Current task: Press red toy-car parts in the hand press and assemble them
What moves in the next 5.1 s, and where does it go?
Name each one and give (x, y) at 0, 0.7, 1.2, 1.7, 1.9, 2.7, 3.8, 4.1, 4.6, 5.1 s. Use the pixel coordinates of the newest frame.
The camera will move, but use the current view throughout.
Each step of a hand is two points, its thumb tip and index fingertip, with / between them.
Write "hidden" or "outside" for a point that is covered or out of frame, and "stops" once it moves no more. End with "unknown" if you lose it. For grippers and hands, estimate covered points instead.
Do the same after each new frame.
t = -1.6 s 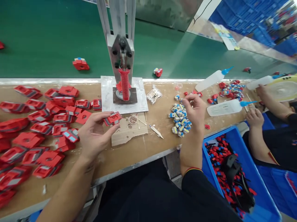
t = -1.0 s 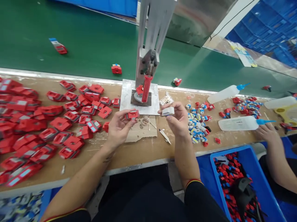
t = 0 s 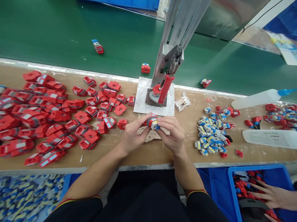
red toy-car body: (149, 121) (154, 133) (153, 137) (143, 101) (145, 98) hidden (150, 84) (151, 84) (159, 88) (158, 89)
blue, white and yellow toy part: (155, 125) (157, 142) (154, 143) hidden hidden hidden hidden hidden hidden hidden
assembled red toy car: (157, 89) (157, 89) (157, 89) (157, 89) (157, 89) (159, 89) (216, 113) (189, 77) (208, 84) (208, 84)
red press lever: (166, 89) (166, 89) (166, 89) (166, 89) (174, 94) outside outside outside outside (199, 42)
left hand: (150, 128)/(152, 114) (156, 149)/(154, 130) (158, 153)/(151, 128) (140, 110)/(152, 99) (139, 104)/(157, 96) (138, 102)/(157, 93) (153, 93)/(150, 82) (153, 93)/(151, 78) (158, 96)/(160, 86) (159, 95)/(160, 85)
right hand: (155, 127)/(154, 124) (159, 154)/(154, 122) (156, 151)/(151, 121) (159, 113)/(156, 105) (175, 126)/(160, 112) (157, 96)/(159, 88) (223, 118)/(205, 98) (188, 79)/(188, 70) (182, 71)/(180, 62) unknown

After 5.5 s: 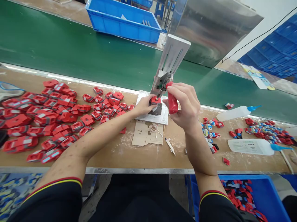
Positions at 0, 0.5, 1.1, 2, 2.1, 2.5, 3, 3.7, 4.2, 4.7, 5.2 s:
red press lever: (172, 100) (160, 102) (160, 102) (160, 102) (160, 102) (160, 102) (157, 100) (169, 93) (161, 102) (163, 101) (160, 99)
left hand: (156, 105)/(158, 98) (155, 105)/(157, 98) (154, 106)/(158, 99) (151, 106)/(154, 97) (146, 104)/(151, 95) (131, 125)/(132, 121) (147, 110)/(149, 98) (154, 105)/(158, 97) stops
right hand: (169, 100)/(161, 88) (168, 110)/(167, 97) (153, 118)/(153, 120) (176, 109)/(177, 106) (175, 109)/(174, 106) (172, 111)/(171, 111) (156, 108)/(164, 108) (174, 88)/(163, 89) (160, 105)/(160, 99) (159, 109)/(158, 102) (155, 110)/(153, 105)

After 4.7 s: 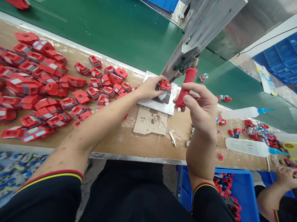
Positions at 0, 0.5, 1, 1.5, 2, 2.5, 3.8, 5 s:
red press lever: (187, 87) (176, 85) stops
red toy-car body: hidden hidden hidden (149, 92) (154, 113) (157, 121) (152, 115) (154, 117)
cotton swab: hidden hidden hidden (158, 119) (182, 118) (172, 119) (163, 117) (168, 118)
left hand: (162, 92)/(167, 84) (161, 93)/(167, 84) (126, 115)/(126, 111) (148, 97)/(143, 86) (158, 120)/(155, 110) (160, 127)/(162, 118) (155, 119)/(156, 113) (156, 120)/(159, 115)
right hand: (182, 97)/(177, 87) (168, 97)/(165, 91) (170, 121)/(171, 116) (160, 116)/(156, 119) (185, 118)/(186, 121) (174, 121)/(175, 124) (163, 118)/(162, 121) (171, 119)/(172, 120)

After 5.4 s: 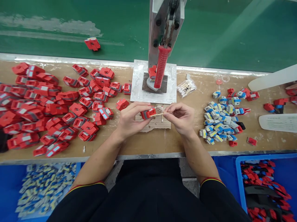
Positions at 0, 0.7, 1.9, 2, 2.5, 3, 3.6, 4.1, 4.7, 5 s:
red press lever: (161, 67) (161, 67) (161, 67) (161, 67) (161, 67) (161, 67) (161, 67) (161, 67) (161, 67) (168, 71)
red toy-car body: (148, 113) (146, 113) (145, 112) (146, 111) (145, 108) (146, 110) (143, 108) (143, 113) (137, 87) (142, 85)
blue, white and yellow toy part: hidden hidden (213, 95) (205, 97) (166, 108) (158, 114) (146, 114) (145, 124) hidden hidden
cotton swab: (158, 115) (166, 111) (164, 116) (164, 116) hidden hidden hidden hidden hidden hidden
left hand: (153, 115)/(153, 110) (150, 114)/(151, 108) (151, 115)/(149, 105) (152, 116)/(151, 104) (149, 116)/(149, 102) (149, 114)/(149, 104) (145, 114)/(148, 109) (151, 126)/(136, 100) (139, 98)/(146, 80) (140, 94)/(157, 76)
right hand: (162, 114)/(167, 114) (168, 110)/(171, 112) (208, 97)/(205, 93) (206, 98)/(200, 88) (164, 117)/(169, 104) (156, 118)/(160, 107) (146, 116)/(155, 115) (152, 126)/(153, 105) (154, 99)/(150, 87) (177, 106)/(152, 83)

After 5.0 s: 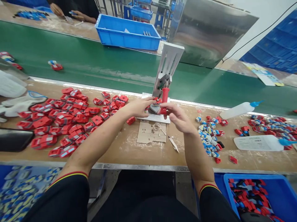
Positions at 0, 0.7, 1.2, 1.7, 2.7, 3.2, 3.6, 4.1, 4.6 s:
red toy-car body: (158, 102) (159, 100) (174, 103) (184, 94) (195, 95) stops
red press lever: (165, 100) (180, 40) stops
red toy-car body: (147, 107) (148, 106) (145, 101) (145, 95) (153, 97) (156, 100) stops
left hand: (146, 113)/(157, 103) (146, 112)/(157, 102) (151, 107)/(148, 102) (151, 102)/(145, 93) (154, 103)/(155, 93) (155, 105)/(158, 95) (156, 105)/(160, 94) (157, 105)/(159, 95) (157, 105)/(159, 97)
right hand: (168, 113)/(157, 105) (159, 106)/(160, 99) (175, 103)/(173, 103) (184, 95)/(182, 91) (153, 110)/(158, 105) (159, 112)/(160, 104) (159, 110)/(160, 103) (161, 110)/(162, 105) (180, 47)/(184, 37)

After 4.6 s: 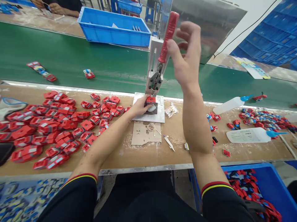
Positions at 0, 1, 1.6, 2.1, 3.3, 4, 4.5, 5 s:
red press lever: (168, 37) (155, 100) (154, 102) (153, 99) stops
cotton swab: hidden hidden hidden hidden hidden (154, 129) (157, 121) (152, 126)
red toy-car body: hidden hidden hidden hidden (131, 114) (132, 117) (139, 122) (146, 129)
left hand: (151, 106)/(152, 97) (150, 105)/(152, 97) (150, 107)/(152, 99) (143, 105)/(146, 94) (127, 111)/(128, 108) (137, 121)/(132, 114) (144, 126)/(141, 118) (151, 133)/(150, 125)
right hand: (169, 45)/(172, 34) (153, 104)/(148, 100) (146, 110)/(147, 107) (165, 103)/(165, 98) (151, 124)/(148, 125) (150, 126)/(149, 129) (159, 122)/(160, 123) (156, 124)/(159, 126)

